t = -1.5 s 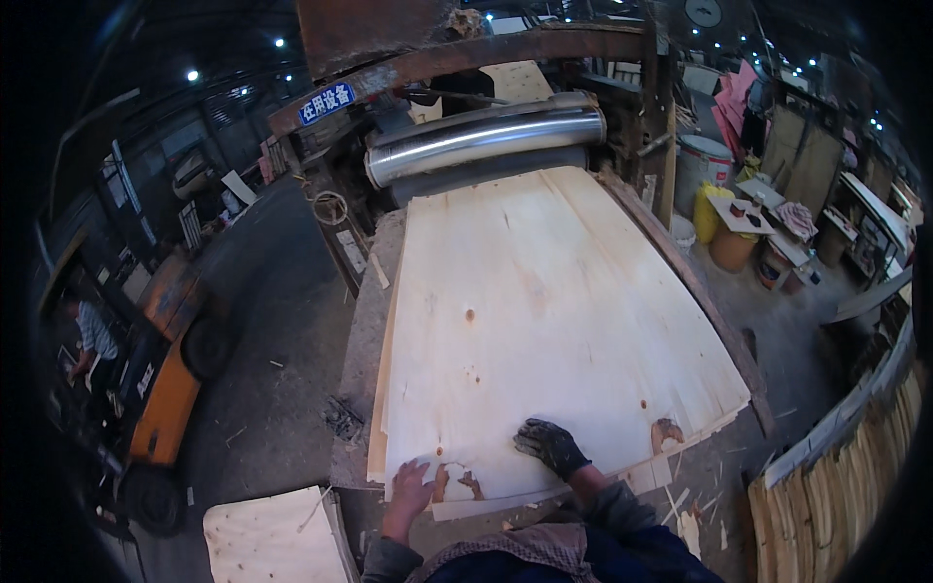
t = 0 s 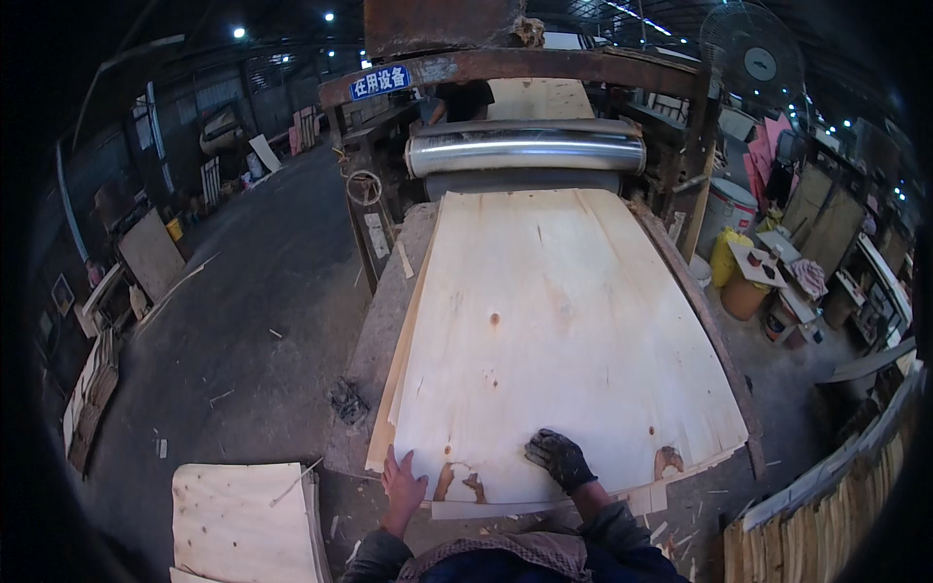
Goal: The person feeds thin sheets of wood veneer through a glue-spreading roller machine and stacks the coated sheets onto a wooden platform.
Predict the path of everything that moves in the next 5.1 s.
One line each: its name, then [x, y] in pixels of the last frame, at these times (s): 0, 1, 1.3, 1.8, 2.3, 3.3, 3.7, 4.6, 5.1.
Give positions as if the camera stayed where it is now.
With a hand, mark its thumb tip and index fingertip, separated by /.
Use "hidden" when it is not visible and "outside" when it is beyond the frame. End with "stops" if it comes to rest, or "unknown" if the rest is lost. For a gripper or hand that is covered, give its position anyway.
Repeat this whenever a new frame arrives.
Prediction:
veneer sheet with two torn holes: [554, 328] [551, 337] [547, 338] [536, 326] [530, 275] [491, 198] hidden hidden hidden
knotty veneer sheet: hidden hidden hidden hidden [533, 449] [529, 340] [531, 315] [510, 218] [510, 218]
knotty veneer sheet with oval grain: hidden hidden hidden hidden hidden hidden [492, 483] [529, 360] [531, 327]
left hand: [425, 481]/[410, 454] [409, 466]/[412, 439] [410, 470]/[414, 453] [387, 437]/[393, 415] [406, 461]/[388, 438] [392, 441]/[387, 409] [374, 441]/[363, 419] [404, 457]/[402, 421] [391, 414]/[389, 380]
right hand: [551, 440]/[541, 433] [560, 434]/[549, 429] [562, 435]/[552, 428] [555, 490]/[539, 506] [538, 386]/[530, 390] [580, 487]/[565, 490] [563, 444]/[551, 451] [539, 497]/[528, 499] [576, 472]/[561, 482]

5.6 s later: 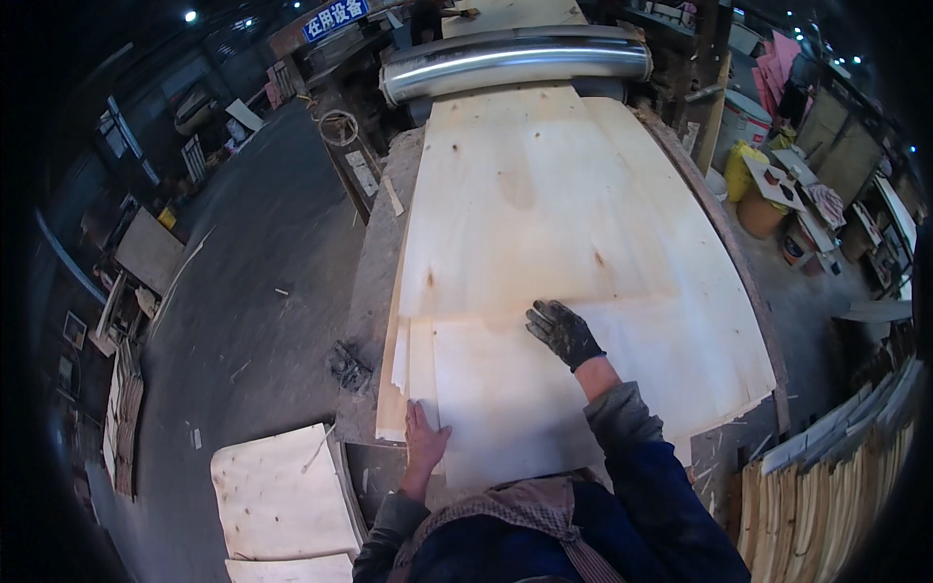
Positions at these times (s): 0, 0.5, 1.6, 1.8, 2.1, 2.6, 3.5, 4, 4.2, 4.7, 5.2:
knotty veneer sheet with oval grain: [518, 189] [488, 137] hidden hidden hidden hidden hidden hidden hidden hidden hidden
pale veneer sheet with few knots: [532, 394] [532, 394] [527, 197] [511, 167] [511, 167] [511, 167] hidden hidden hidden hidden hidden
wide pale veneer sheet: hidden hidden [553, 333] [553, 333] [553, 333] [523, 296] [538, 259] [546, 172] [534, 148] [534, 148] hidden
cracked veneer sheet with grey smudge: hidden hidden hidden hidden hidden hidden [503, 451] [503, 451] [503, 451] [549, 286] [538, 252]
left hand: [447, 430]/[415, 403] [453, 424]/[434, 401] [438, 422]/[407, 397] [433, 421]/[407, 398] [444, 424]/[427, 399] [446, 412]/[423, 389] [369, 367]/[368, 345] [441, 423]/[410, 397] [435, 422]/[411, 398] [404, 394]/[397, 361] [365, 372]/[363, 337]
right hand: [560, 306]/[544, 304] [555, 440]/[536, 444] [547, 312]/[538, 308] [546, 349]/[532, 343] [565, 436]/[548, 438] [590, 461]/[578, 458] [571, 411]/[560, 417] [538, 296]/[531, 295] [531, 345]/[518, 344] [579, 447]/[560, 451] [592, 446]/[584, 449]

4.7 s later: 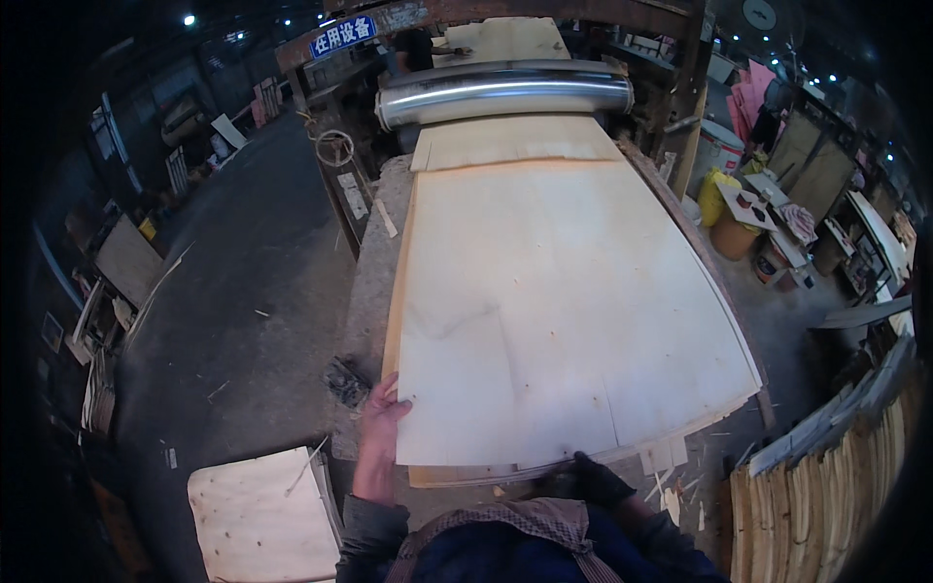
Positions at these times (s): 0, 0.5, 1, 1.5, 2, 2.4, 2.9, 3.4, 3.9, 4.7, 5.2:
cracked veneer sheet with grey smudge: [554, 299] [559, 261] [578, 190] [547, 135] [547, 135] hidden hidden hidden hidden hidden hidden
wide pale veneer sheet: hidden hidden [550, 398] [560, 311] [565, 284] [583, 224] [547, 160] [547, 160] hidden hidden hidden
narrow split tan veneer piece: hidden hidden hidden hidden hidden [636, 403] [636, 403] [580, 298] [557, 281] [509, 253] [517, 212]
striped pale veneer sheet: hidden hidden hidden hidden hidden [496, 427] [496, 427] [486, 329] [590, 270] stops
left hand: [410, 407]/[402, 375] [378, 381]/[375, 348] [437, 440]/[412, 415] [433, 422]/[422, 393] [391, 393]/[378, 357] [422, 437]/[398, 415] [432, 442]/[414, 417] [430, 418]/[421, 385] [441, 441]/[427, 418] [461, 403]/[449, 392] [454, 431]/[426, 407]
right hand: [578, 455]/[559, 461] [589, 455]/[582, 458] [556, 327]/[546, 326] [552, 449]/[536, 456] [586, 441]/[575, 445] [544, 363]/[537, 364] [536, 374]/[527, 368] [671, 416]/[694, 398] [669, 406]/[668, 402] [568, 380]/[560, 374] [558, 295]/[559, 293]

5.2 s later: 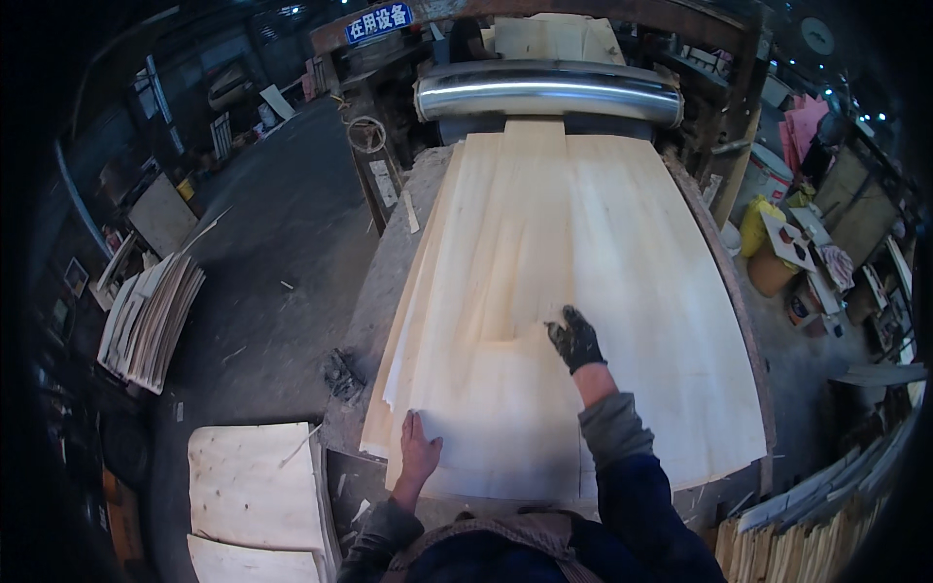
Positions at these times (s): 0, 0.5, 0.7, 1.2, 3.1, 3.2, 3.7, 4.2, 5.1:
narrow split tan veneer piece: [532, 226] [523, 235] [528, 229] [551, 262] [538, 273] [533, 249] [537, 213] [527, 164] hidden
striped pale veneer sheet: [598, 299] [598, 299] [598, 299] [598, 299] [598, 299] [598, 299] [598, 299] [598, 299] [549, 276]
left hand: [440, 441]/[416, 414] [424, 428]/[411, 409] [422, 423]/[410, 403] [442, 363]/[462, 363] [505, 355]/[514, 358] [496, 316]/[504, 320] [479, 267]/[474, 264] [441, 396]/[426, 373] [398, 351]/[394, 328]
right hand: [565, 318]/[567, 315] [577, 318]/[567, 330] [553, 302]/[551, 304] [660, 326]/[636, 336] [608, 441]/[603, 437] [589, 398]/[584, 397] [565, 300]/[563, 299] [575, 402]/[565, 406] [574, 428]/[571, 419]

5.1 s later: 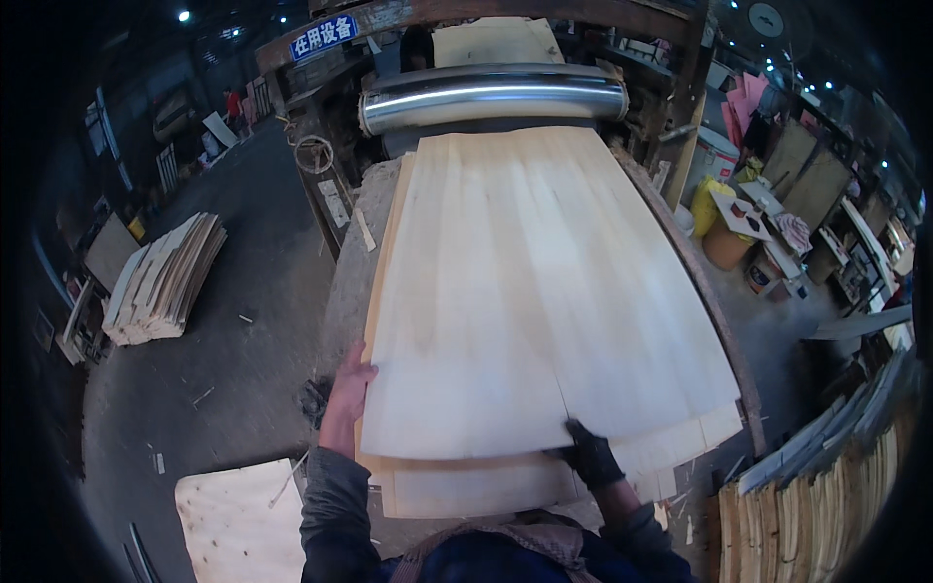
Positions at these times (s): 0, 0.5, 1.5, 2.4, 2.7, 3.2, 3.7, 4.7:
striped pale veneer sheet: [525, 277] [525, 199] hidden hidden hidden hidden hidden hidden
pale veneer sheet with short crack: [488, 488] [488, 488] [518, 327] [547, 217] [518, 175] [518, 175] hidden hidden
half-width veneer sheet: hidden hidden hidden [635, 384] [635, 384] [600, 319] [598, 302] [521, 162]
tan veneer sheet with small knots: hidden hidden hidden [476, 398] [476, 398] [476, 398] [476, 398] [512, 377]
left hand: [378, 370]/[370, 347] [421, 442]/[390, 416] [378, 401]/[373, 368] [401, 464]/[376, 444] [391, 466]/[376, 441] [392, 462]/[381, 433] [481, 441]/[472, 420] [391, 458]/[380, 428]
right hand: [568, 425]/[563, 417] [524, 314]/[516, 313] [584, 474]/[568, 485] [536, 318]/[526, 318] [565, 375]/[561, 365] [657, 471]/[641, 478] [641, 438]/[639, 455] [567, 496]/[553, 501]

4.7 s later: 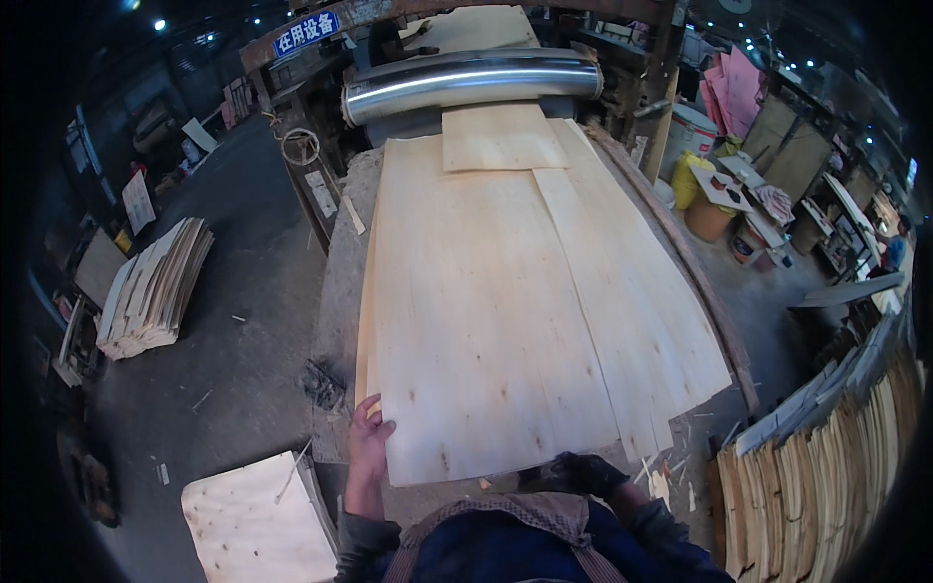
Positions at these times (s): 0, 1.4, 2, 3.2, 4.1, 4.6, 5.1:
tan veneer sheet with small knots: [503, 306] [495, 260] [473, 262] [505, 180] [460, 116] hidden hidden
smooth whitish veneer sheet: hidden hidden [471, 454] [471, 454] [499, 290] [510, 234] [485, 167]
left hand: [393, 426]/[380, 397] [384, 435]/[376, 402] [346, 389]/[347, 358] [414, 441]/[381, 422] [378, 417]/[369, 384] [390, 430]/[366, 412] [412, 437]/[391, 419]
right hand: [567, 456]/[553, 463] [542, 410]/[524, 414] [595, 407]/[586, 416] [542, 294]/[531, 296] [580, 444]/[572, 457] [534, 348]/[529, 357] [523, 379]/[512, 374]

